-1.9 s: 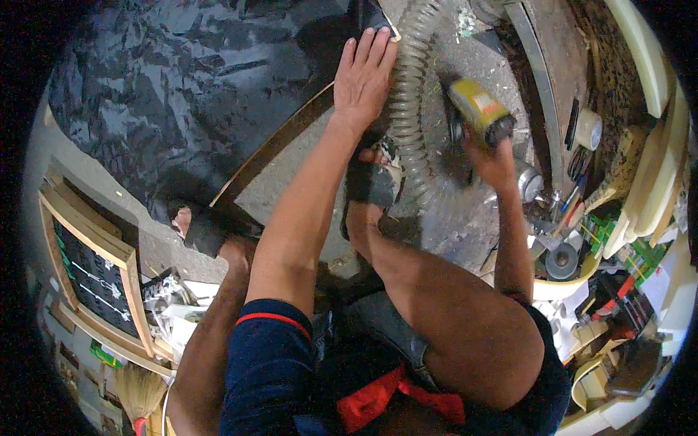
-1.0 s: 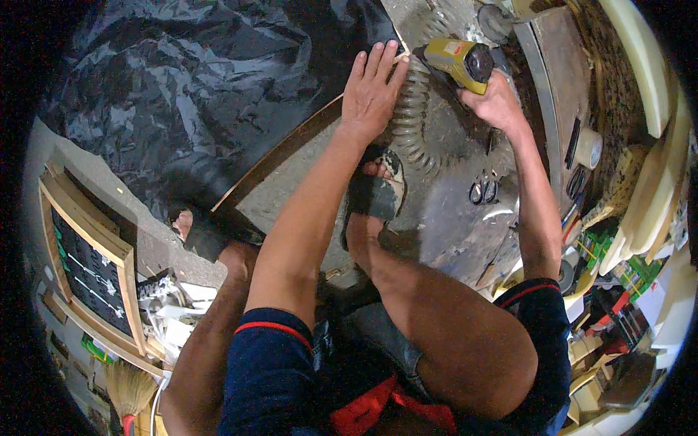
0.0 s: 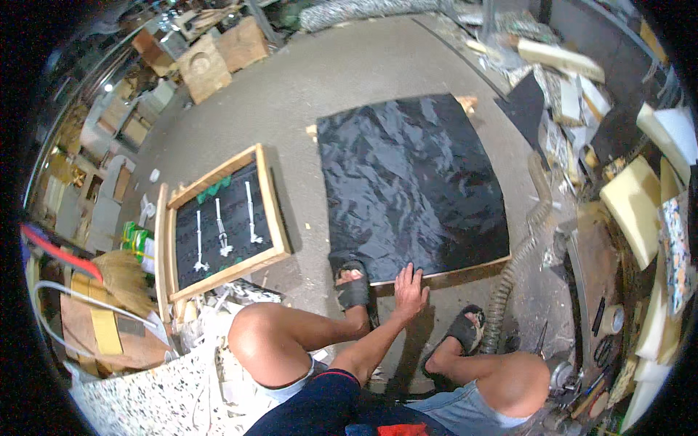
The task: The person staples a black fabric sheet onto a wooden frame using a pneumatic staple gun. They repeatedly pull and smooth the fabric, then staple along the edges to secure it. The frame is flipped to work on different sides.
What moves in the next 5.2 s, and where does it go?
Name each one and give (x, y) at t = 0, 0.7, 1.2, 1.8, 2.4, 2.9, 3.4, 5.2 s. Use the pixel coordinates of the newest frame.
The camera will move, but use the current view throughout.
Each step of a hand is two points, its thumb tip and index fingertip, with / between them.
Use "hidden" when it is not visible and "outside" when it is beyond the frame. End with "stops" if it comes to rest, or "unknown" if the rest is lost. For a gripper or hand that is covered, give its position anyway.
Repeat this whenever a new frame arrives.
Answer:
black fabric sheet: (412, 185) (401, 209) (401, 209) (376, 218) (381, 179) (390, 183) (417, 230) (382, 201)
left hand: (428, 287)/(420, 269) (234, 198)/(230, 189) (281, 319)/(284, 323) (344, 284)/(346, 288) (341, 296)/(340, 295) (339, 294)/(339, 295) (344, 285)/(345, 288) (346, 291)/(344, 302)
right hand: (511, 352)/(518, 352) (524, 348)/(529, 348) (591, 304)/(597, 293) (430, 292)/(429, 282) (413, 128)/(422, 113) (421, 120)/(433, 110) (407, 126)/(411, 106) (377, 153)/(384, 132)

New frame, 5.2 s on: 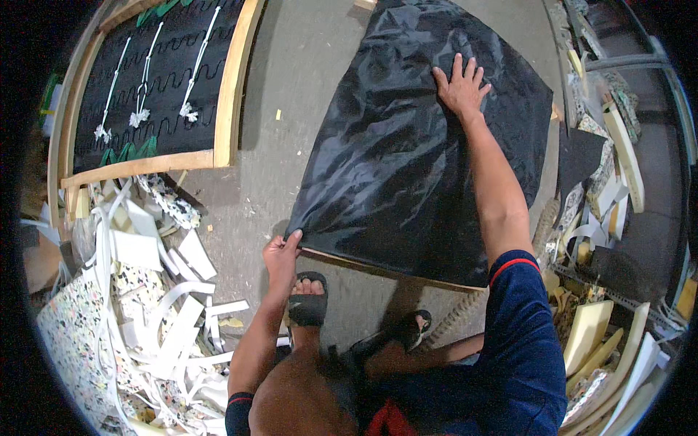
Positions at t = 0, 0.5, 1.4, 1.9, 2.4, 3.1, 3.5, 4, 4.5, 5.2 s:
black fabric sheet: (420, 153) (407, 193) (410, 212) (427, 186) (416, 174) (412, 160) (416, 160) (419, 158) (422, 168) (436, 176)
left hand: (297, 232)/(289, 249) (298, 230)/(299, 234) (296, 227)/(297, 238) (298, 228)/(298, 239) (303, 227)/(304, 239) (299, 228)/(303, 239) (312, 236)/(310, 233) (319, 240)/(316, 248) (317, 247)/(313, 250) (326, 249)/(319, 254)

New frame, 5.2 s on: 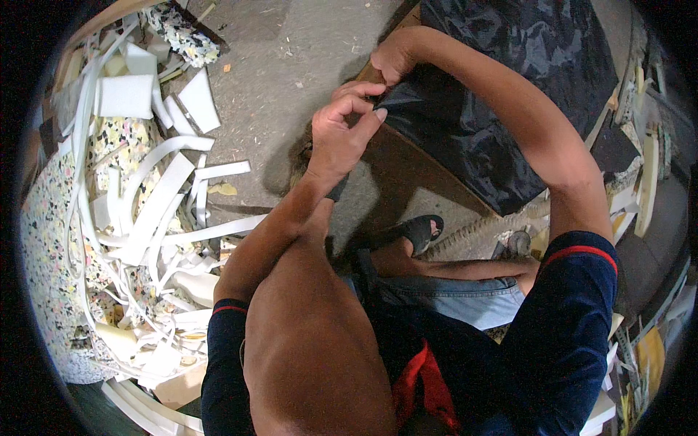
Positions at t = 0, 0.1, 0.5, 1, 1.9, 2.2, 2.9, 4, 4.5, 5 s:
black fabric sheet: (513, 87) (513, 83) (516, 76) (510, 76) (504, 75) (505, 69) (502, 75) (502, 79) stops
left hand: (382, 113)/(373, 115) (382, 113)/(372, 116) (372, 110)/(366, 109) (370, 102)/(368, 101) (366, 110)/(365, 118) (363, 108)/(361, 118) (355, 109)/(355, 109) (353, 109)/(348, 103) (353, 112)/(345, 103) (353, 112)/(352, 101)
right hand: (382, 79)/(383, 72) (373, 55)/(372, 45) (385, 97)/(375, 79) (389, 87)/(386, 79) (380, 90)/(377, 82) (376, 95)/(371, 88) (372, 89)/(367, 84) (363, 88)/(358, 80) stops

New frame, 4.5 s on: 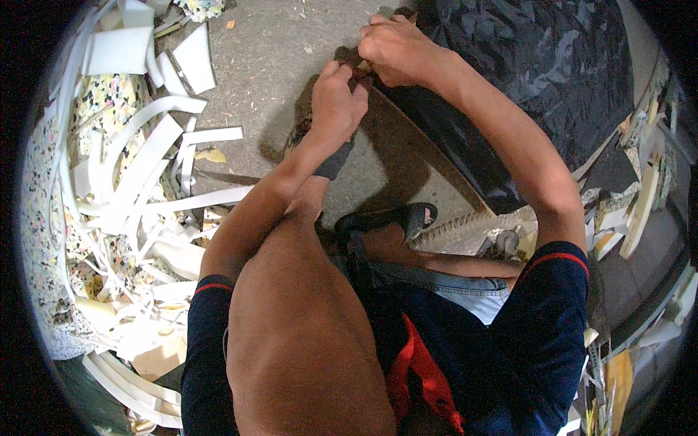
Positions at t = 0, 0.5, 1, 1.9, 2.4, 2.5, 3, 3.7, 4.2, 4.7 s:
yellow pneumatic staple gun: hidden hidden hidden hidden hidden hidden hidden hidden (457, 267) (420, 154)
black fabric sheet: (529, 85) (528, 84) (527, 84) (516, 91) (478, 109) (475, 109) (473, 72) (501, 61) (475, 99) (489, 112)
coiled air hose: (460, 225) (460, 225) (460, 225) (460, 225) (460, 225) (460, 225) (460, 225) (460, 225) (458, 230) (493, 232)
left hand: (363, 87)/(356, 76) (364, 86)/(364, 75) (363, 84)/(360, 73) (352, 90)/(351, 81) (351, 73)/(353, 55) (348, 72)/(351, 57) (347, 57)/(348, 50) (348, 41)/(335, 40) (362, 60)/(348, 58) (366, 72)/(351, 72)
right hand: (378, 65)/(371, 56) (377, 61)/(371, 53) (379, 61)/(372, 54) (373, 68)/(371, 60) (345, 49)/(344, 40) (345, 51)/(345, 42) (340, 52)/(344, 47) (419, 276)/(421, 277) (454, 286)/(458, 286) (395, 181)/(413, 156)

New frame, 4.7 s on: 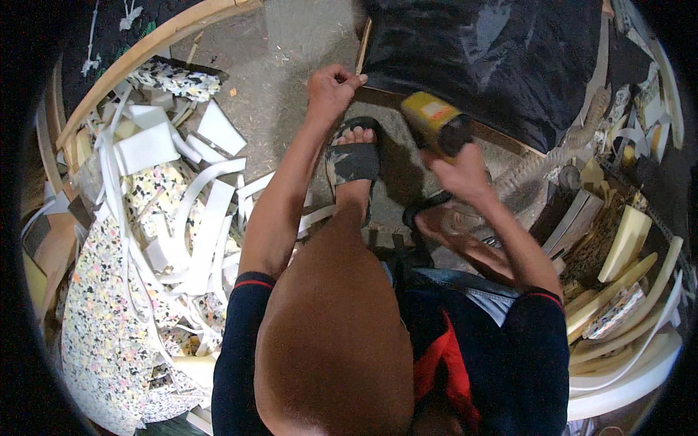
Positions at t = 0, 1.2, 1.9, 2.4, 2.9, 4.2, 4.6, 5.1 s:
yellow pneumatic staple gun: (435, 123) (392, 112) (546, 225) (488, 235) stops
black fabric sheet: (485, 60) (487, 62) (483, 24) (497, 6) (489, 24) (495, 23) outside (509, 14)
fabric-covered wooden frame: (480, 68) (480, 68) (480, 68) (510, 19) (495, 30) (507, 31) outside (514, 18)
coiled air hose: (534, 166) (528, 168) (540, 167) (550, 166) stops
left hand: (362, 79)/(350, 85) (363, 77)/(351, 82) (337, 53)/(342, 65) (345, 42)/(332, 58) (421, 135)/(396, 120) unknown
right hand: (428, 157)/(434, 129) (390, 145)/(396, 123) (534, 235)/(550, 224) (457, 272)/(465, 249) (498, 154)/(479, 149) (500, 139)/(486, 142) (614, 104)/(598, 95) (441, 150)/(447, 135)

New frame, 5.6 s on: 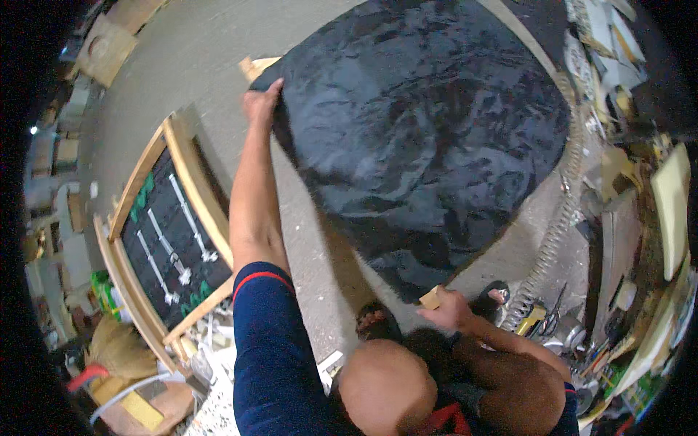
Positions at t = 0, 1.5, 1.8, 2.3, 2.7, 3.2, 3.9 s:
black fabric sheet: (420, 142) (414, 166) (401, 157) (409, 148) (414, 153) (426, 161) (417, 161)
fabric-covered wooden frame: (418, 148) (403, 164) (398, 157) (399, 146) stops
left hand: (279, 81)/(259, 95) (267, 229)/(271, 227) (276, 233)/(274, 232) (262, 238)/(260, 230) (262, 230)/(263, 230) (223, 236)/(235, 244) (257, 237)/(265, 238)
right hand: (418, 313)/(435, 293) (543, 234)/(537, 235) (536, 224)/(539, 227) (540, 231)/(539, 229) (529, 238)/(529, 236) (551, 244)/(542, 243) (521, 245)/(512, 250)

